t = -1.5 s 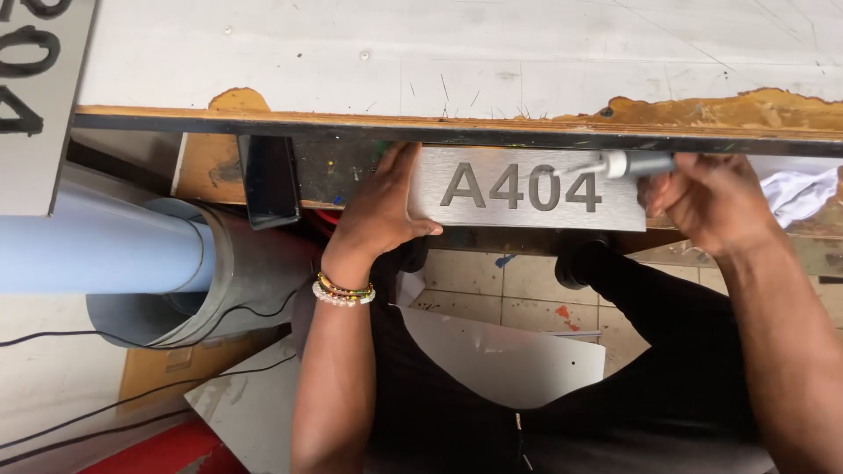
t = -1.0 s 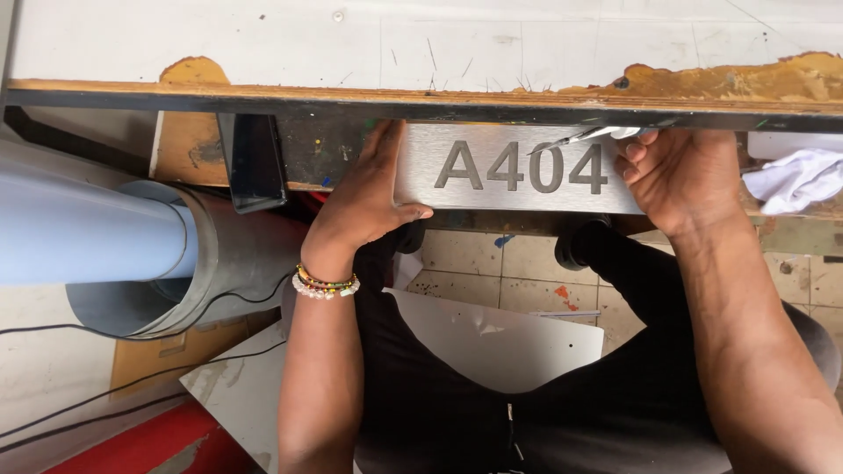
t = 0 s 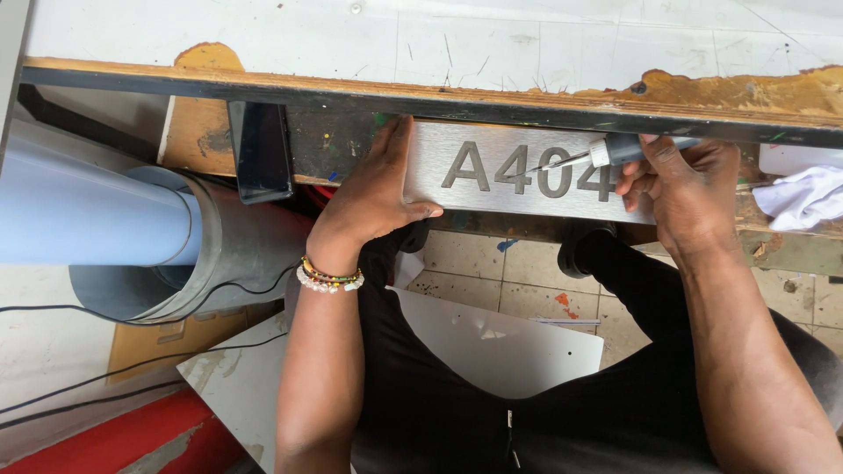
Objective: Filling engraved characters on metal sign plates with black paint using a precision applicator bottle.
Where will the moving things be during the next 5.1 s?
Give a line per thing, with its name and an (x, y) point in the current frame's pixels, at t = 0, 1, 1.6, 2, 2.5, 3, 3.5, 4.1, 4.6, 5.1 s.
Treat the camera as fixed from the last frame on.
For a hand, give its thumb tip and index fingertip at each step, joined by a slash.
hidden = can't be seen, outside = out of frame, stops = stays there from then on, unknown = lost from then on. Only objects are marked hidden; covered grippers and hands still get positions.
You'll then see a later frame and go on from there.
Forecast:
needle-tip black paint applicator bottle: (632, 147) (646, 150) (644, 148) (640, 144) (637, 138) (629, 136) (616, 140) (632, 146) (642, 148) (669, 149)
right hand: (641, 136)/(634, 164) (651, 134)/(655, 166) (652, 134)/(656, 161) (652, 129)/(662, 133) (656, 133)/(651, 146) (654, 110)/(649, 124) (619, 114)/(617, 149) (642, 129)/(638, 155) (656, 134)/(652, 165) (683, 123)/(691, 145)

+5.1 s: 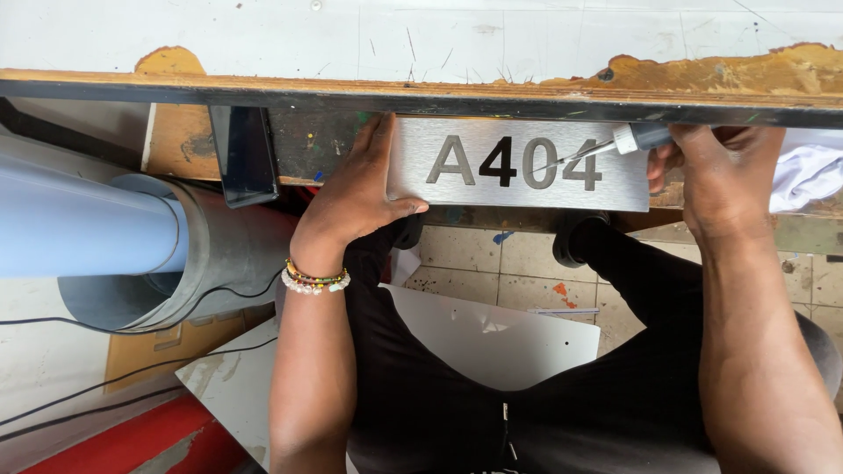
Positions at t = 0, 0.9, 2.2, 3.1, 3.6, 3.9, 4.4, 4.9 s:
needle-tip black paint applicator bottle: (655, 134) (651, 128) (678, 146) (661, 145) (720, 136) (699, 135) (711, 132) (716, 133)
right hand: (667, 108)/(676, 130) (674, 115)/(671, 147) (682, 124)/(680, 179) (662, 123)/(661, 181) (745, 121)/(745, 151) (718, 130)/(730, 155) (737, 103)/(734, 132) (754, 96)/(774, 83)

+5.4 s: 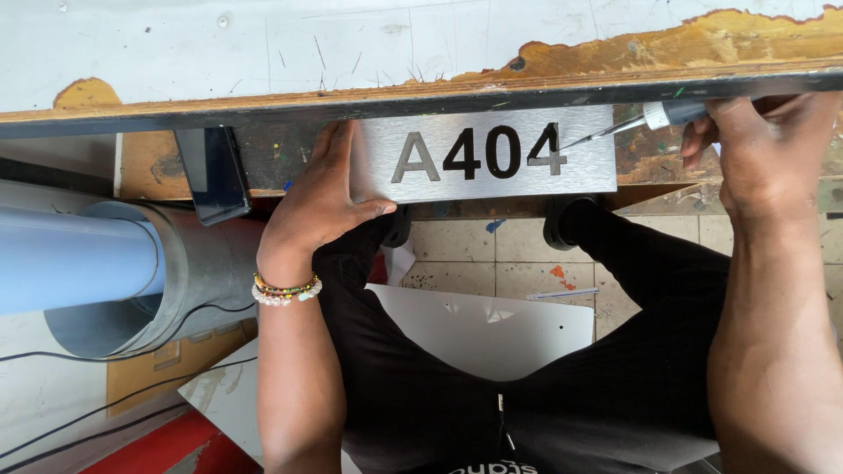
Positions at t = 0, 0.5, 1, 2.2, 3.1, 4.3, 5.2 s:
needle-tip black paint applicator bottle: (685, 111) (696, 114) (659, 116) (684, 119) (693, 113) (501, 117) (511, 110)
right hand: (710, 87)/(717, 123) (717, 95)/(717, 146) (665, 92)/(672, 126) (699, 102)/(695, 125) (716, 94)/(716, 132) (502, 102)/(501, 126) (517, 93)/(524, 122)

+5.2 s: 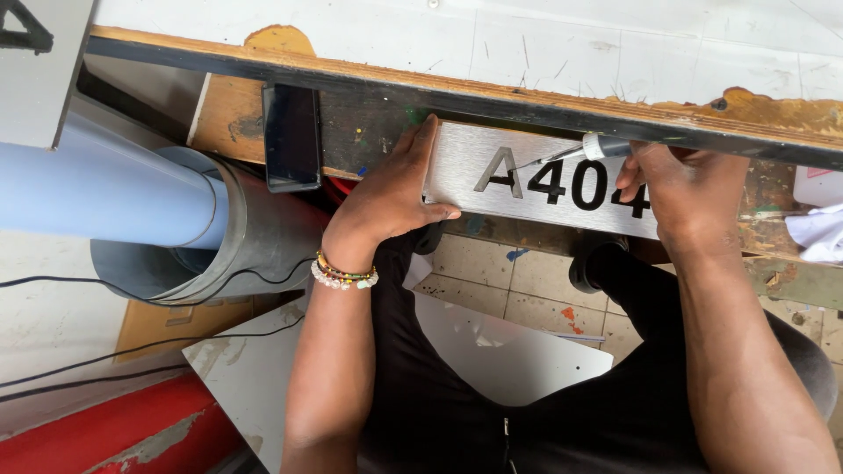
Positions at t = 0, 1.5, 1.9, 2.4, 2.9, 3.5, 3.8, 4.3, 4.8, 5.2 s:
needle-tip black paint applicator bottle: (622, 145) (591, 144) (586, 150) (588, 149) (598, 140) (606, 151) (623, 154) (627, 157) (644, 152) (643, 149)
left hand: (457, 215)/(432, 118) (460, 215)/(435, 118) (459, 215)/(435, 118) (459, 215)/(435, 118) (459, 215)/(435, 119) (460, 214)/(436, 117) (462, 213)/(438, 117) (466, 217)/(458, 116) (486, 223)/(496, 123) (485, 227)/(498, 123)
right hand: (632, 130)/(632, 159) (599, 138)/(596, 178) (582, 135)/(588, 198) (588, 135)/(589, 190) (618, 140)/(610, 167) (610, 139)/(606, 165) (627, 138)/(628, 168) (633, 147)/(627, 175) (662, 124)/(656, 156) (654, 143)/(644, 167)

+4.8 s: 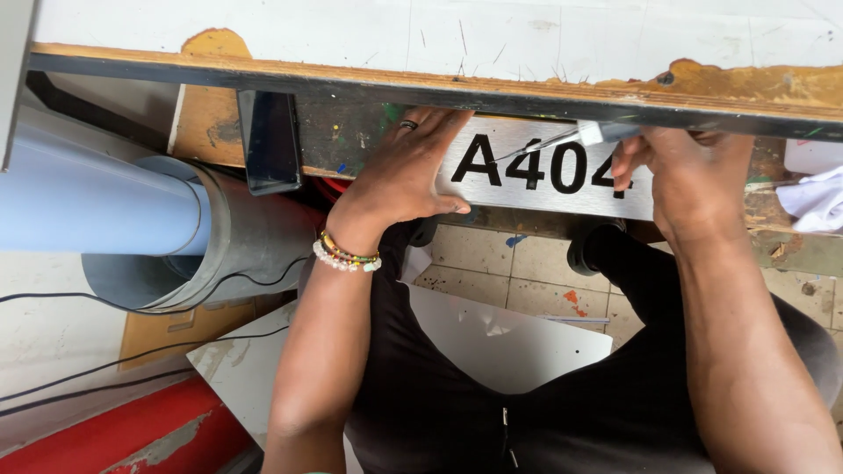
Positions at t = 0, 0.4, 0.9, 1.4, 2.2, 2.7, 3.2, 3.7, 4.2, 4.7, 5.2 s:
metal sign plate engraved A404: (532, 163) (533, 167) (530, 166) (526, 175) (254, 295) (99, 234) (76, 109) (105, 70) (120, 5) outside outside
needle-tip black paint applicator bottle: (618, 130) (617, 128) (585, 125) (669, 131) (785, 116) (743, 129) (660, 149) (598, 203) (578, 213) stops
left hand: (467, 213)/(469, 111) (466, 217)/(471, 110) (467, 218)/(472, 111) (451, 222)/(456, 107) (205, 461)/(48, 337) (118, 416)/outside (179, 247)/outside (209, 197)/outside (203, 119)/outside (197, 123)/outside (135, 133)/outside
right hand: (634, 100)/(629, 134) (629, 120)/(619, 146) (600, 122)/(595, 147) (698, 94)/(697, 132) (830, 115)/(770, 144) (769, 115)/(717, 158) (682, 138)/(637, 159) (605, 201)/(576, 185) (586, 210)/(562, 191) stops

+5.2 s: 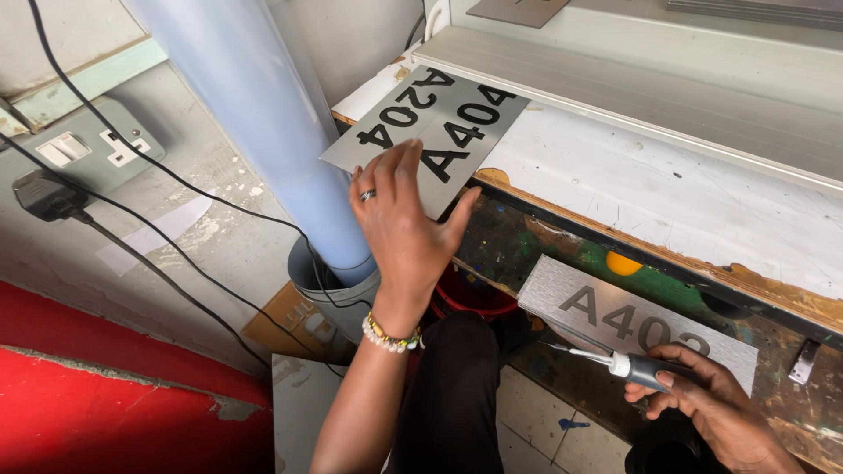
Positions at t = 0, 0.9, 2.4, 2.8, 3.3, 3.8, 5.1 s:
needle-tip black paint applicator bottle: (653, 374) (677, 373) (685, 313) (680, 311) (685, 309) (692, 308) (703, 329)
left hand: (480, 187)/(419, 146) (452, 230)/(432, 224) (549, 327)/(567, 263) stops
right hand: (661, 372)/(645, 352) (683, 379)/(669, 355) (681, 301)/(678, 318) (671, 298)/(666, 313) (679, 297)/(669, 320) (690, 299)/(677, 327) (693, 323)/(702, 337)

